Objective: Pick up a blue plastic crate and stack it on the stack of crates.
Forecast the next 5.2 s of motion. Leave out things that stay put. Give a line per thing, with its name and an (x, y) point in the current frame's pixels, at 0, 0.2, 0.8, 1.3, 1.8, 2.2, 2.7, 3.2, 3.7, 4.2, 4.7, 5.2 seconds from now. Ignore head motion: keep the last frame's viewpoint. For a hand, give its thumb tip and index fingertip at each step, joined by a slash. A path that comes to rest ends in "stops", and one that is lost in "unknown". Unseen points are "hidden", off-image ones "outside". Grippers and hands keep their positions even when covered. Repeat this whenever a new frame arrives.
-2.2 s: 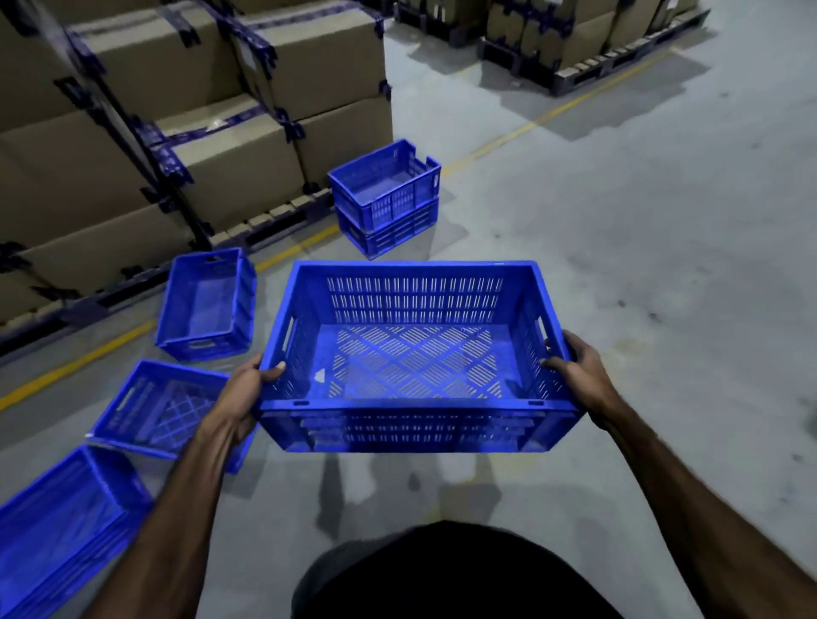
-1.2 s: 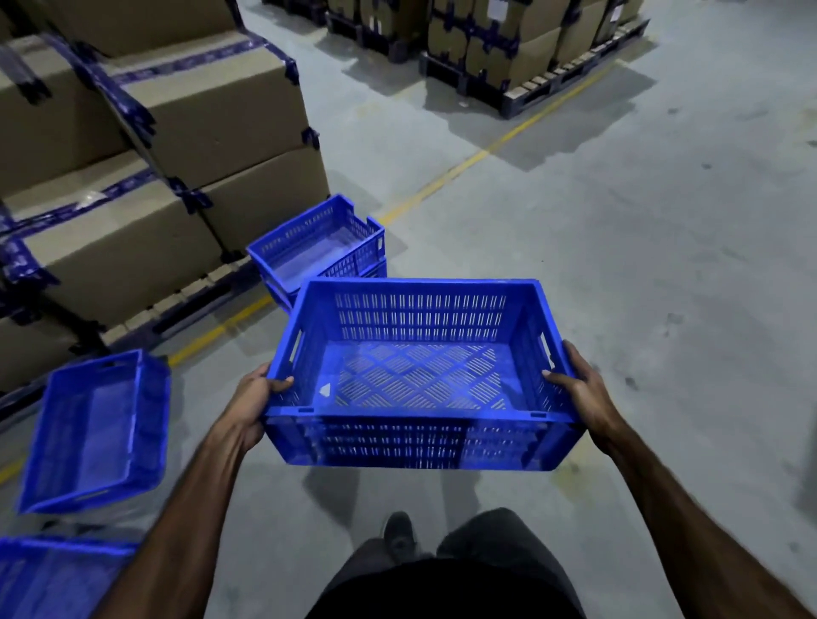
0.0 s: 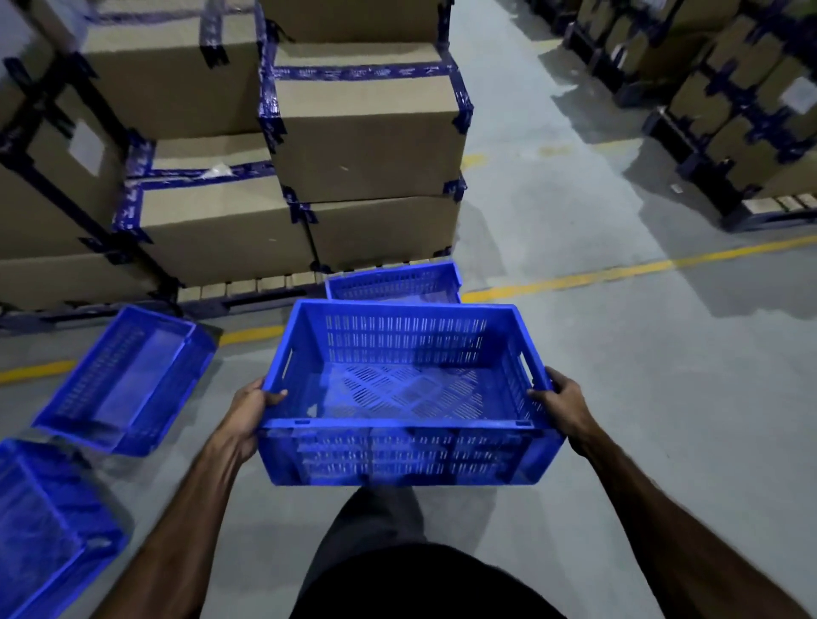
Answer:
blue slotted plastic crate: (406, 389) (396, 337) (390, 266) (397, 280) (397, 280) (397, 279) (400, 280) (404, 282) (405, 281) (404, 281) (400, 285) (401, 286)
left hand: (285, 397)/(292, 381) (283, 327)/(297, 331) (305, 284)/(310, 279) (319, 301)/(323, 294) (322, 318)/(320, 322) (326, 316)/(324, 324) (332, 319)/(328, 328) (340, 329)/(338, 338) (340, 326)/(337, 337) (336, 328)/(331, 336) (330, 303)/(317, 311) (328, 307)/(318, 310)
right hand: (535, 398)/(528, 380) (513, 342)/(507, 324) (484, 282)/(485, 276) (478, 295)/(476, 286) (471, 311)/(475, 321) (471, 313)/(474, 321) (475, 307)/(479, 313) (481, 304)/(484, 309) (481, 304)/(485, 310) (480, 303)/(486, 311) (471, 285)/(481, 292) (474, 286)/(486, 293)

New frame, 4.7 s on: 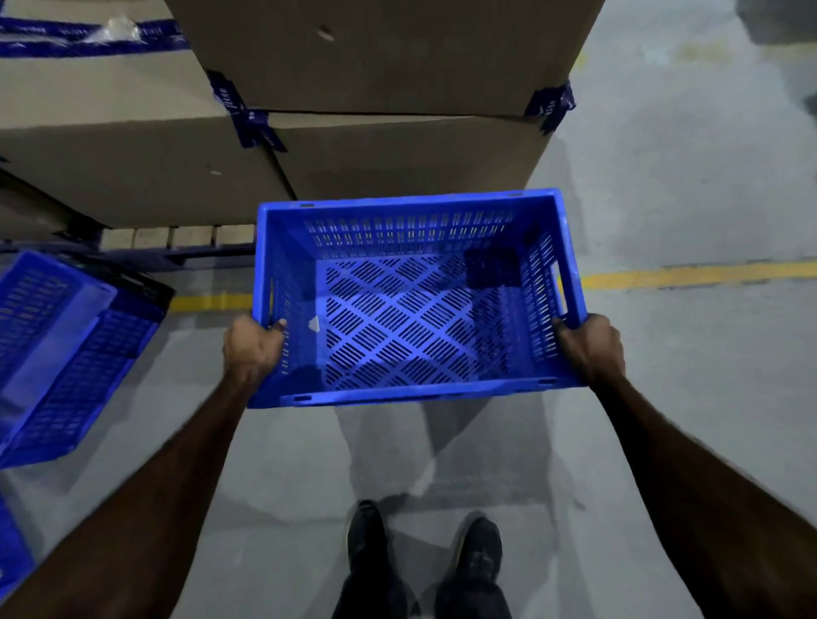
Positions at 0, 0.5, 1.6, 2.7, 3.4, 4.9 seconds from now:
blue slotted plastic crate: (416, 300) (413, 314) (423, 316) (402, 272) stops
left hand: (283, 320)/(260, 329) (277, 327)/(261, 328) (415, 217)/(386, 207) (358, 393)/(337, 352) outside unknown
right hand: (556, 319)/(570, 330) (562, 321)/(579, 335) (397, 399)/(415, 382) (503, 426)/(516, 380) outside outside

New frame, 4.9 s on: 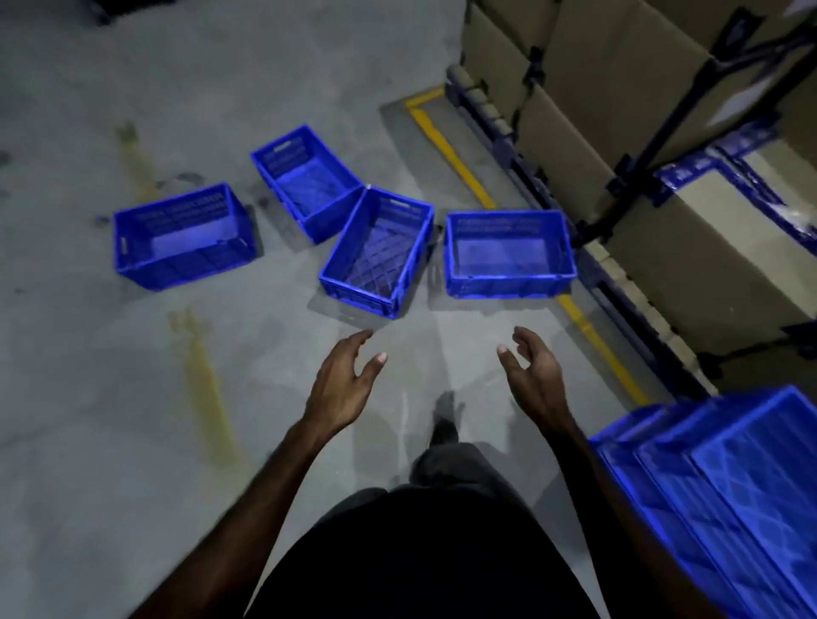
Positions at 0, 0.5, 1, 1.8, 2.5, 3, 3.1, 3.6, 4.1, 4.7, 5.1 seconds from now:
blue plastic crate with white label: (378, 251) (378, 251) (378, 251) (378, 251) (376, 257) (378, 214) (377, 207) (394, 182) (465, 176) (558, 271) (572, 374)
left hand: (382, 354)/(369, 332) (355, 261)/(341, 254) (329, 200)/(320, 201) (368, 261)/(359, 266) unknown
right hand: (502, 350)/(515, 333) (453, 234)/(461, 223) (413, 150)/(432, 160) (431, 193)/(432, 188) (429, 198)/(424, 197) (452, 152)/(447, 152) (462, 143)/(456, 143) (498, 156)/(502, 156) (561, 214)/(570, 209) (617, 392)/(632, 398) (556, 547)/(583, 555)

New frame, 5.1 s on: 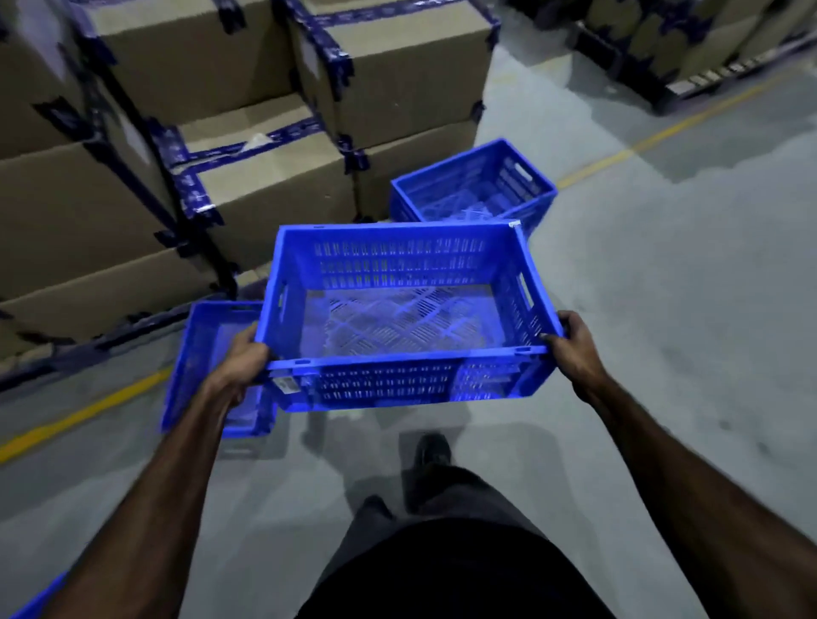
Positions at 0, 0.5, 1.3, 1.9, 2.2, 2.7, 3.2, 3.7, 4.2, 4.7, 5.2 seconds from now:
blue plastic crate with white label: (408, 315) (539, 298) (610, 190) (550, 121) (526, 113) (499, 118) (500, 131) (503, 136) (501, 144) stops
left hand: (272, 360)/(284, 336) (402, 315)/(415, 294) (487, 222)/(491, 205) (467, 168)/(463, 159) (462, 171)/(451, 157) (445, 177)/(432, 161) (442, 182)/(440, 175) (445, 203)/(447, 196) (454, 240)/(442, 211) (467, 246)/(445, 217) (475, 249)/(451, 220)
right hand: (546, 340)/(547, 323) (667, 350)/(668, 334) (725, 221)/(722, 207) (644, 130)/(638, 120) (605, 112)/(598, 107) (572, 128)/(569, 121) (569, 142)/(568, 134) (568, 166)/(569, 165) (573, 192)/(572, 158) (575, 189)/(566, 161) (579, 184)/(564, 166)

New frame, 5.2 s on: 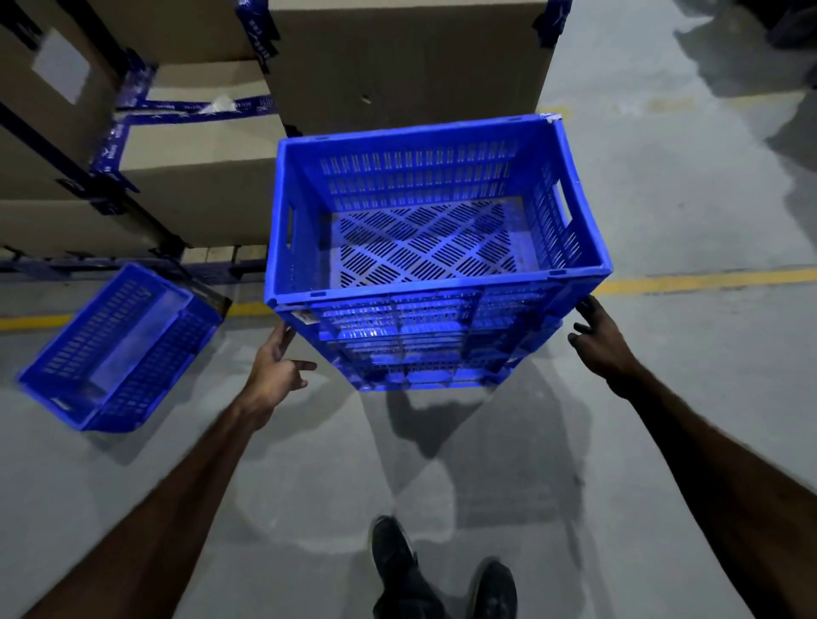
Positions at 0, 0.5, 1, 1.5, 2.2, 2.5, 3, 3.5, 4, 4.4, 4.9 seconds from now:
blue plastic crate with white label: (433, 227) (431, 232) (431, 232) (431, 230) (436, 223) (436, 223) (437, 219) (434, 235) (435, 232) (426, 234) (424, 242)
left hand: (299, 380)/(294, 314) (300, 376)/(293, 311) (302, 368)/(299, 310) (302, 370)/(293, 308) (289, 327)/(302, 318) (363, 205)/(368, 204) (437, 144)/(416, 136) (442, 148)/(412, 146) (436, 135)/(418, 131) (313, 216)/(291, 179) (302, 246)/(288, 239)
right hand: (578, 341)/(572, 294) (572, 345)/(568, 297) (571, 347)/(570, 298) (576, 350)/(578, 299) (528, 343)/(516, 337) (437, 276)/(438, 267) (403, 305)/(434, 298) (405, 298)/(424, 294) (394, 291)/(424, 285) (549, 218)/(568, 187) (567, 246)/(583, 256)

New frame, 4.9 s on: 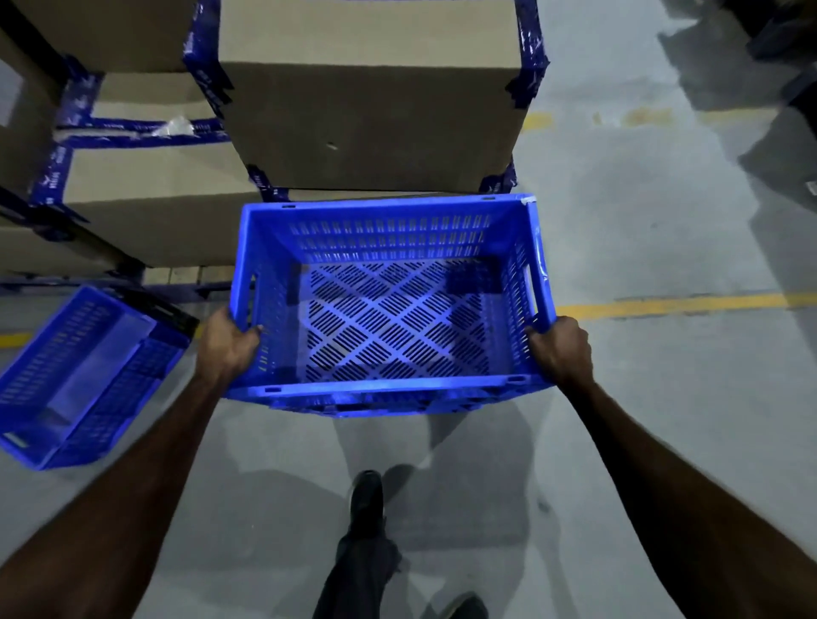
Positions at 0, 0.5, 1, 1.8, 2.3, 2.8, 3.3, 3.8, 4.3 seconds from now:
blue plastic crate with white label: (392, 304) (394, 306) (397, 302) (398, 275) stops
left hand: (260, 330)/(245, 319) (257, 332)/(241, 320) (256, 364)/(229, 358) outside outside outside outside outside outside
right hand: (531, 332)/(547, 339) (533, 334)/(548, 338) (547, 359)/(584, 349) outside outside outside outside outside outside

